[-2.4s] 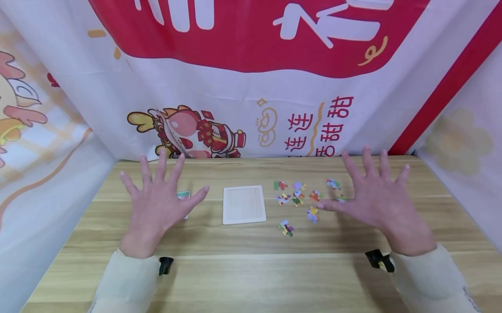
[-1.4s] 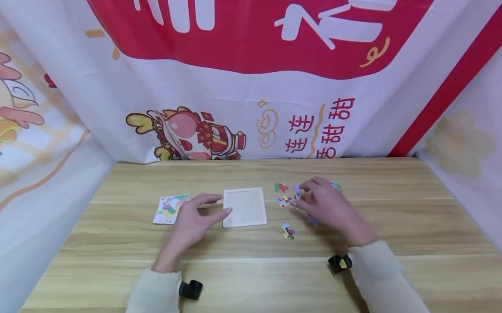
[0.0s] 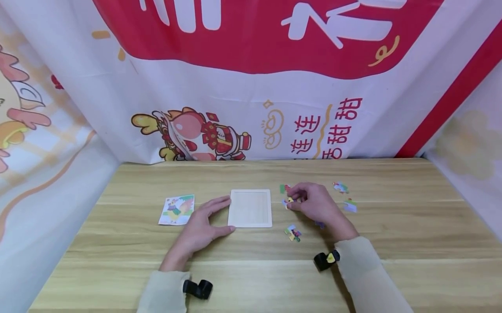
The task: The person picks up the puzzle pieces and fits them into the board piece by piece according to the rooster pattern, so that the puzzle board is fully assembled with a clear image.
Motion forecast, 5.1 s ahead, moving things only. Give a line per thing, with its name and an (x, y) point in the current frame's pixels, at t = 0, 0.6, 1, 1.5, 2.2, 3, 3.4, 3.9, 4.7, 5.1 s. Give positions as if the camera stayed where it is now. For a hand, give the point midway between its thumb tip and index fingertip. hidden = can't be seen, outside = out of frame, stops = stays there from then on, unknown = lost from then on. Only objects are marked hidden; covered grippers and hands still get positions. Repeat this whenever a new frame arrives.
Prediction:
white puzzle piece with red and yellow marks: (289, 202) (289, 202) (289, 202) (293, 202) (293, 203) (272, 196) (250, 198) (242, 199) stops
right hand: (284, 200) (284, 200) (286, 203) (289, 204) (291, 202) (273, 195) (251, 196) (241, 197) stops

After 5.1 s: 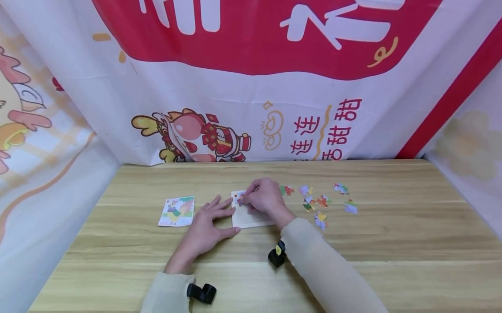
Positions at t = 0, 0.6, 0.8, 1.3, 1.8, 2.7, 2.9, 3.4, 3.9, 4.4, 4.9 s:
right hand: (240, 199) (240, 199) (239, 199) (240, 197) (240, 195) (260, 181) (273, 180) (283, 197) (292, 214) (313, 213) (325, 207)

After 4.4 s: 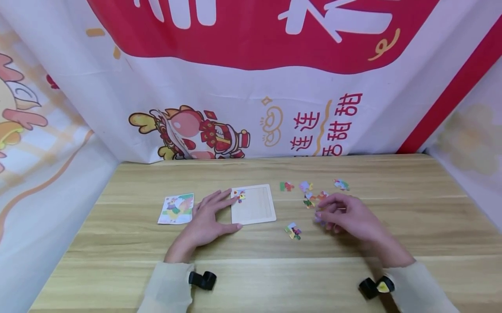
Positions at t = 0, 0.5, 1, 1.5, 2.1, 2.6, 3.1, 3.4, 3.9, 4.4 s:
right hand: (313, 210) (325, 203) (327, 199) (323, 193) (310, 191) (308, 183) (329, 173) (341, 169) (344, 175) (339, 182)

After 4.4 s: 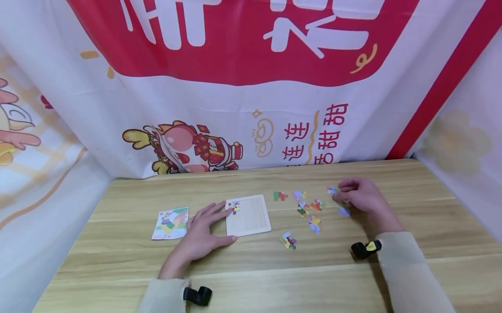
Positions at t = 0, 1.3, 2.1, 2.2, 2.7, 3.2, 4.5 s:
light blue and teal puzzle piece: (333, 191) (330, 190) (324, 188) (320, 188) (275, 192) (245, 203) (242, 205)
right hand: (332, 189) (329, 191) (322, 185) (318, 185) (274, 188) (245, 199) (243, 200)

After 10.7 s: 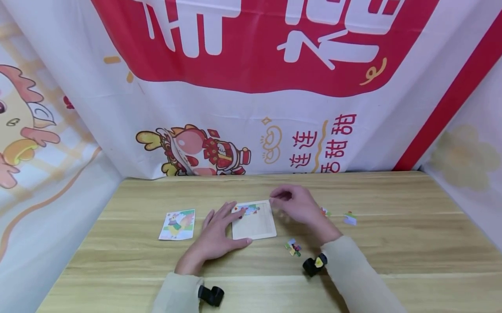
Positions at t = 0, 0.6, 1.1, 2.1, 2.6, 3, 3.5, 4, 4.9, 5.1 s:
green and red puzzle piece: (289, 203) (289, 203) (289, 203) (285, 203) (284, 202) (284, 203) (286, 205) (281, 207) (265, 209) (264, 208)
right hand: (266, 198) (303, 196) (317, 198) (282, 198) (280, 200) (281, 204) (283, 204) (278, 200) (263, 201) (262, 202)

